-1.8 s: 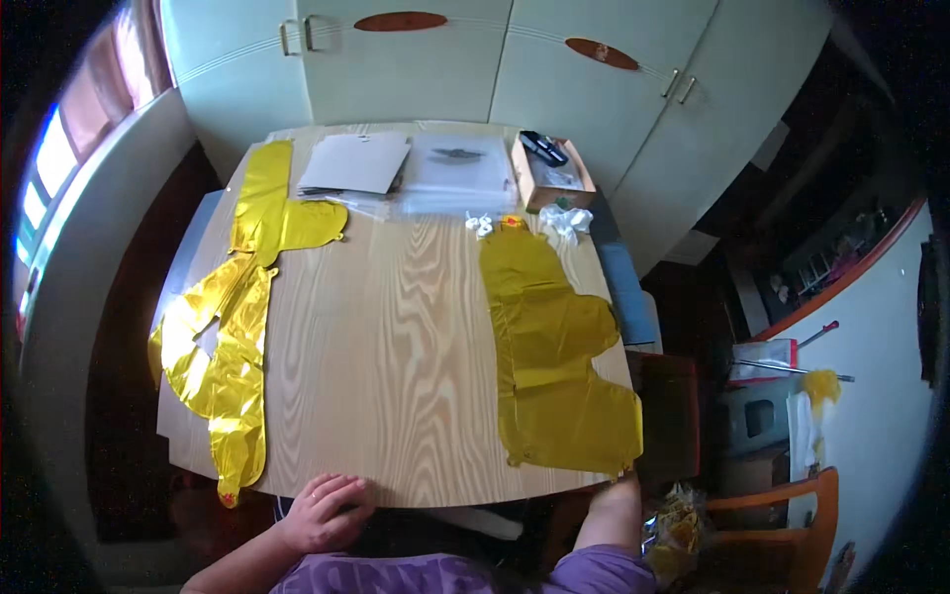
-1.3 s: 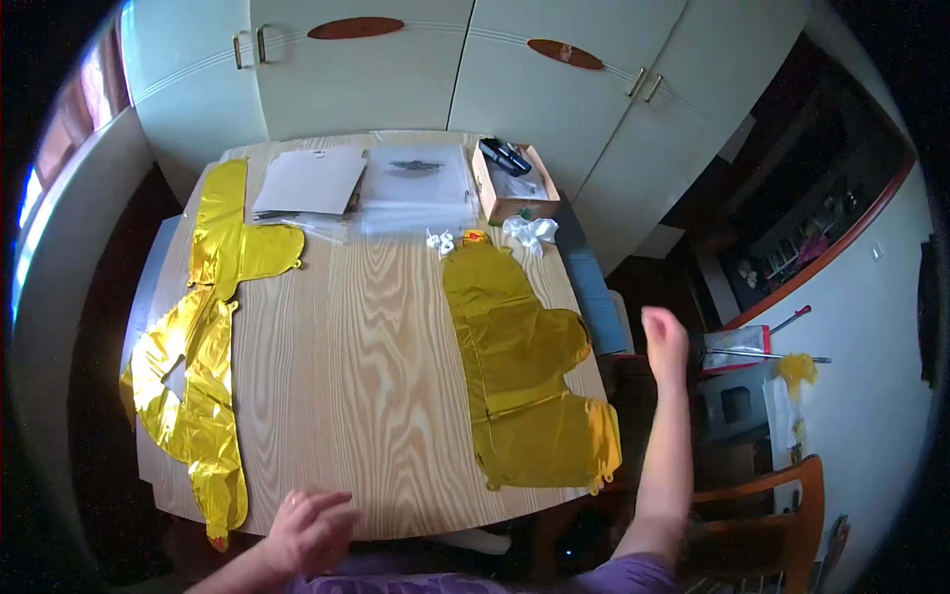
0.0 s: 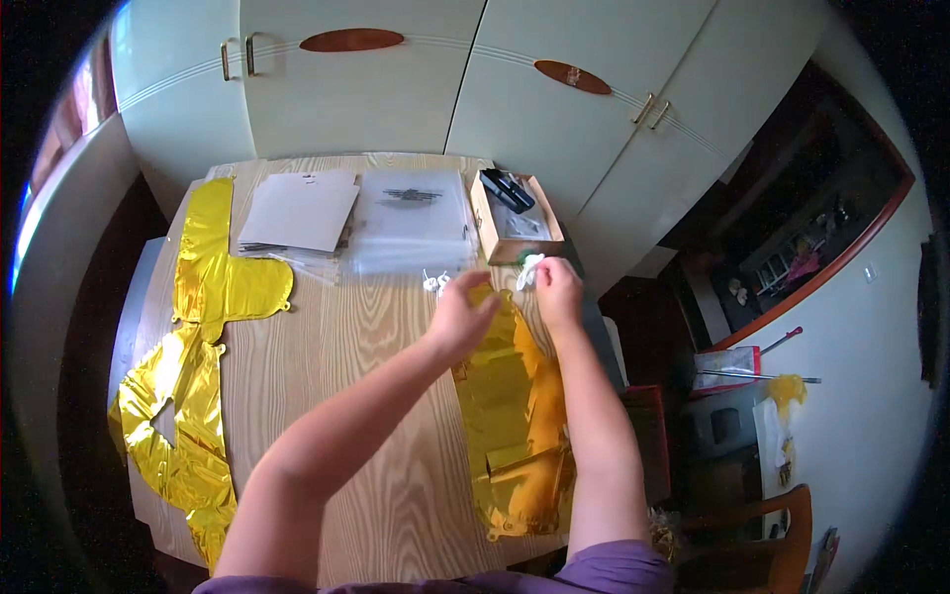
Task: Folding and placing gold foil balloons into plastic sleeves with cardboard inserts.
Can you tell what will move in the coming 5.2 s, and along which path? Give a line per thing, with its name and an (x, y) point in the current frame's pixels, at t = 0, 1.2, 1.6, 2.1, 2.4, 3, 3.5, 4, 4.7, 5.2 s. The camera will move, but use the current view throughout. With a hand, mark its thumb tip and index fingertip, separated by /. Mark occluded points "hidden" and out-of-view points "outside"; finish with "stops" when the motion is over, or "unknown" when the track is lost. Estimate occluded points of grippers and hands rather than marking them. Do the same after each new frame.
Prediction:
gold foil letter A balloon: (186, 431) (197, 448) (188, 444) (179, 418) (163, 416) (160, 370) (137, 358) hidden (136, 480) (288, 522)
left hand: (497, 294)/(483, 274) (204, 510)/(199, 507) (186, 485)/(187, 488) (149, 447)/(154, 419) (176, 467)/(164, 421) (114, 392)/(114, 387) (89, 381)/(95, 372) unknown

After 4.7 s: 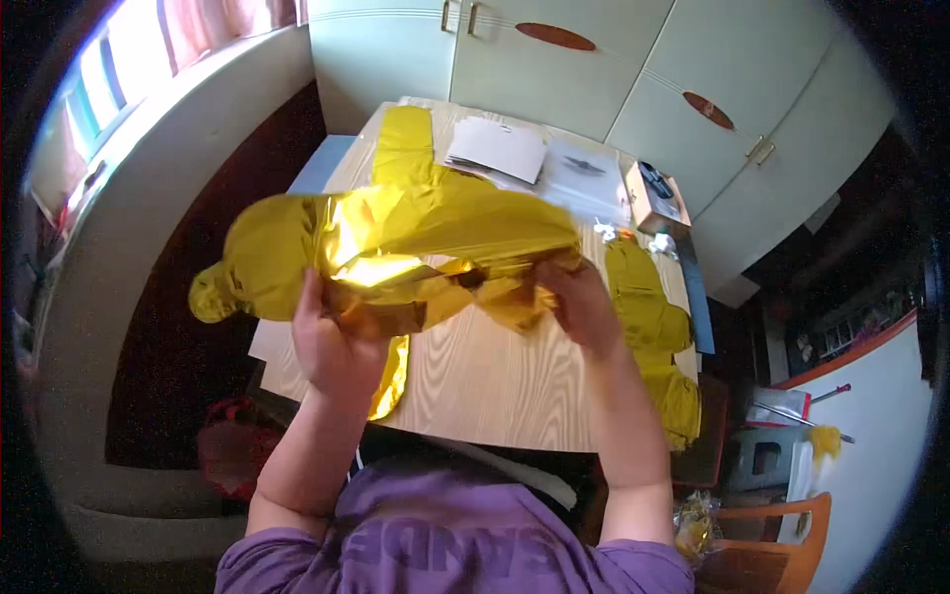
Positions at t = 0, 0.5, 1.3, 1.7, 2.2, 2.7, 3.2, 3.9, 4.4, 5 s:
gold foil letter A balloon: (416, 245) (473, 363) (516, 342) (531, 340) (441, 353) stops
gold foil letter E balloon: (650, 327) (650, 327) (650, 327) (650, 343) (647, 326) (817, 462) (745, 356) (526, 323) (520, 332) (510, 330)
gold foil letter L balloon: (408, 153) (408, 153) (408, 153) (408, 153) (408, 153) (408, 153) (408, 153) (408, 153) (408, 153) (417, 170)
left hand: (307, 285)/(330, 263) (374, 366)/(400, 365) (461, 339)/(476, 309) (490, 341)/(505, 312) (627, 327)/(626, 301) (617, 353)/(622, 300) (611, 297)/(607, 265) (464, 310)/(473, 287) (445, 258)/(448, 235) (431, 225)/(418, 220)
right hand: (538, 269)/(526, 250) (606, 284)/(604, 267) (554, 374)/(558, 355) (626, 302)/(636, 308) (651, 300)/(650, 305) (833, 490)/(843, 491) (761, 309)/(756, 315) (519, 304)/(534, 279) (511, 312)/(527, 289) (449, 220)/(451, 213)

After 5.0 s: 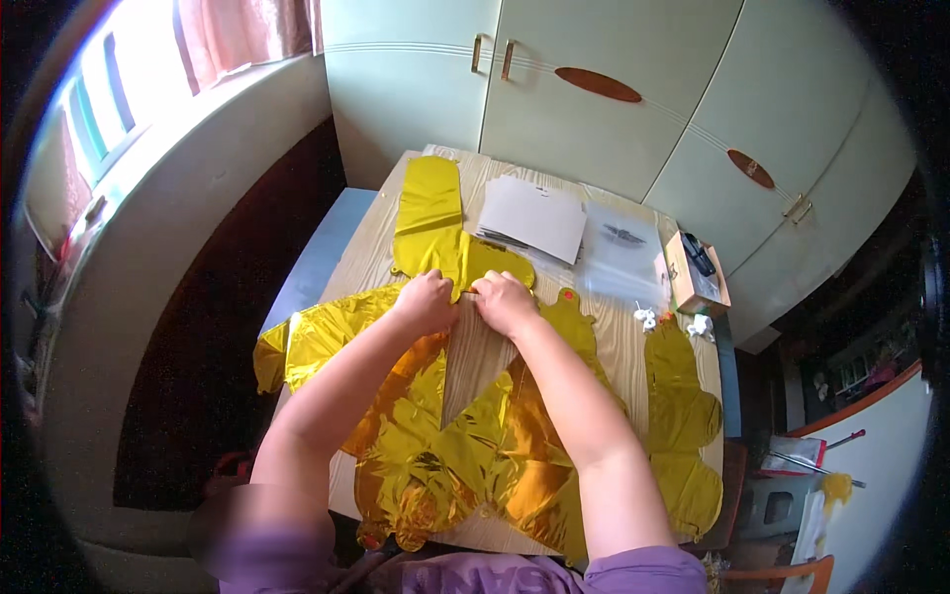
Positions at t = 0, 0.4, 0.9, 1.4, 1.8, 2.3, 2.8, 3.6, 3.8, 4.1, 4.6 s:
gold foil letter L balloon: (441, 242) (441, 247) (438, 231) (439, 236) (437, 238) (439, 229) (444, 231) (437, 183) (412, 176) (304, 148) (208, 169)
left hand: (456, 307)/(442, 298) (443, 307)/(439, 306) (451, 294)/(442, 279) (442, 291)/(439, 277) (449, 299)/(451, 293) (460, 273)/(451, 253) (455, 257)/(450, 254) (406, 181)/(403, 192) (379, 171)/(382, 181) (244, 121)/(247, 127) (182, 148)/(190, 156)
right hand: (476, 298)/(478, 290) (483, 297)/(478, 292) (468, 288)/(463, 272) (456, 280)/(464, 280) (457, 276)/(466, 279) (464, 279)/(466, 273) (449, 292)/(451, 286) (450, 250)/(456, 244) (436, 277)/(450, 250) (420, 284)/(431, 253) (445, 253)/(454, 235)

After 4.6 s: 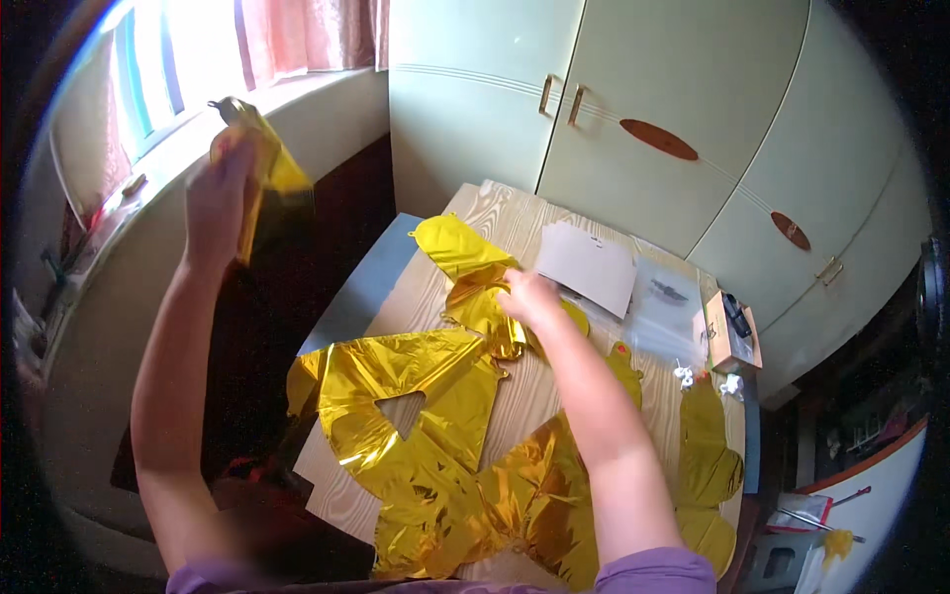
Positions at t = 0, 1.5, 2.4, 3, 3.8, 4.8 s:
gold foil letter L balloon: (267, 171) (444, 376) (629, 519) (618, 489) (585, 489) (592, 499)
left hand: (244, 143)/(251, 153) (446, 401)/(455, 389) (643, 402)/(656, 397) (645, 362)/(657, 347) (542, 508)/(565, 489) (532, 529)/(564, 503)
right hand: (499, 295)/(509, 278) (494, 440)/(455, 282) outside outside/(617, 592) (596, 584)/(600, 569) (609, 592)/(599, 591)

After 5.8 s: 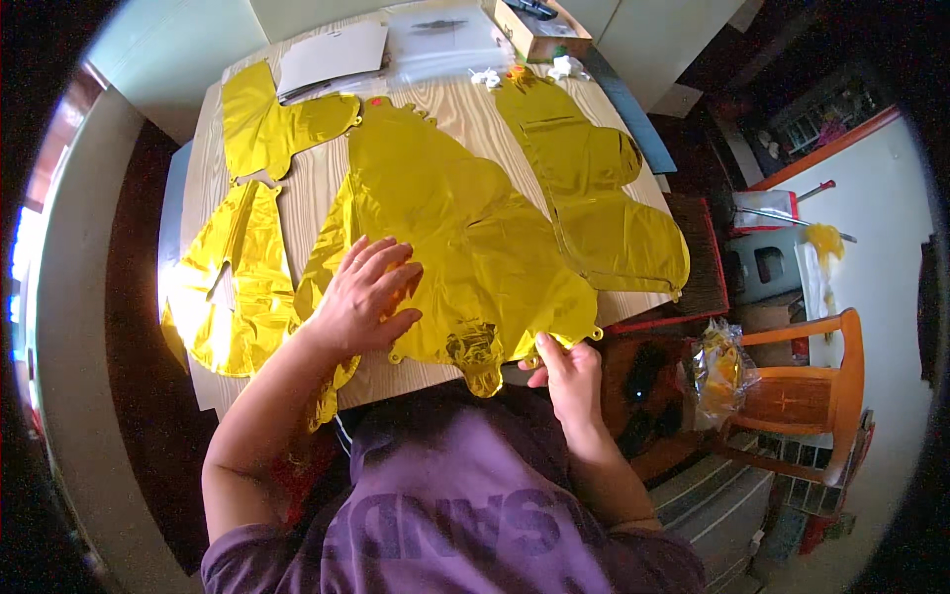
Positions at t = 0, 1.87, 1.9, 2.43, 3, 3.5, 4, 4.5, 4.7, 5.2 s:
left hand: (409, 314)/(415, 264) (411, 306)/(426, 274) (408, 298)/(422, 270) (459, 288)/(479, 257) (433, 253)/(440, 218) (420, 252)/(415, 214) (419, 250)/(416, 213) (421, 249)/(418, 214) (418, 248)/(416, 211) (358, 269)/(357, 232)
right hand: (538, 335)/(529, 337) (486, 325)/(478, 289) (485, 325)/(478, 290) (491, 356)/(480, 304) (497, 343)/(483, 299) (480, 179)/(505, 173) (476, 187)/(470, 170) (460, 212)/(447, 181) (462, 211)/(444, 177) (466, 216)/(452, 174)

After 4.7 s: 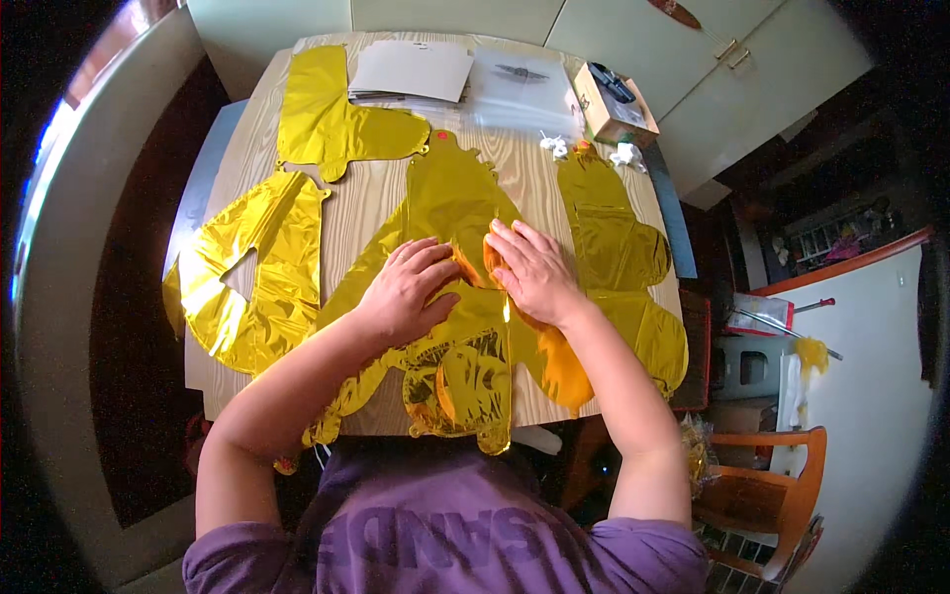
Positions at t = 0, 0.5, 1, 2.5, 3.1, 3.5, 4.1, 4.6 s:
gold foil letter A balloon: (361, 282) (361, 282) (361, 282) (461, 312) (381, 293) (378, 291) (387, 264) (421, 304)
gold foil letter E balloon: (531, 324) (531, 324) (531, 324) (532, 311) (479, 315) (475, 319) (462, 320) (466, 309)
gold foil letter L balloon: (463, 275) (455, 273) (457, 285) hidden (457, 238) (453, 235) (455, 222) (455, 246)
left hand: (452, 298)/(461, 263) (388, 300)/(398, 265) (415, 306)/(419, 258) unknown
right hand: (499, 272)/(492, 234) (502, 278)/(500, 233) (502, 271)/(498, 228) (559, 334)/(570, 330) (557, 291)/(557, 267) (490, 325)/(495, 277) (480, 337)/(490, 282) (489, 403)/(489, 345)

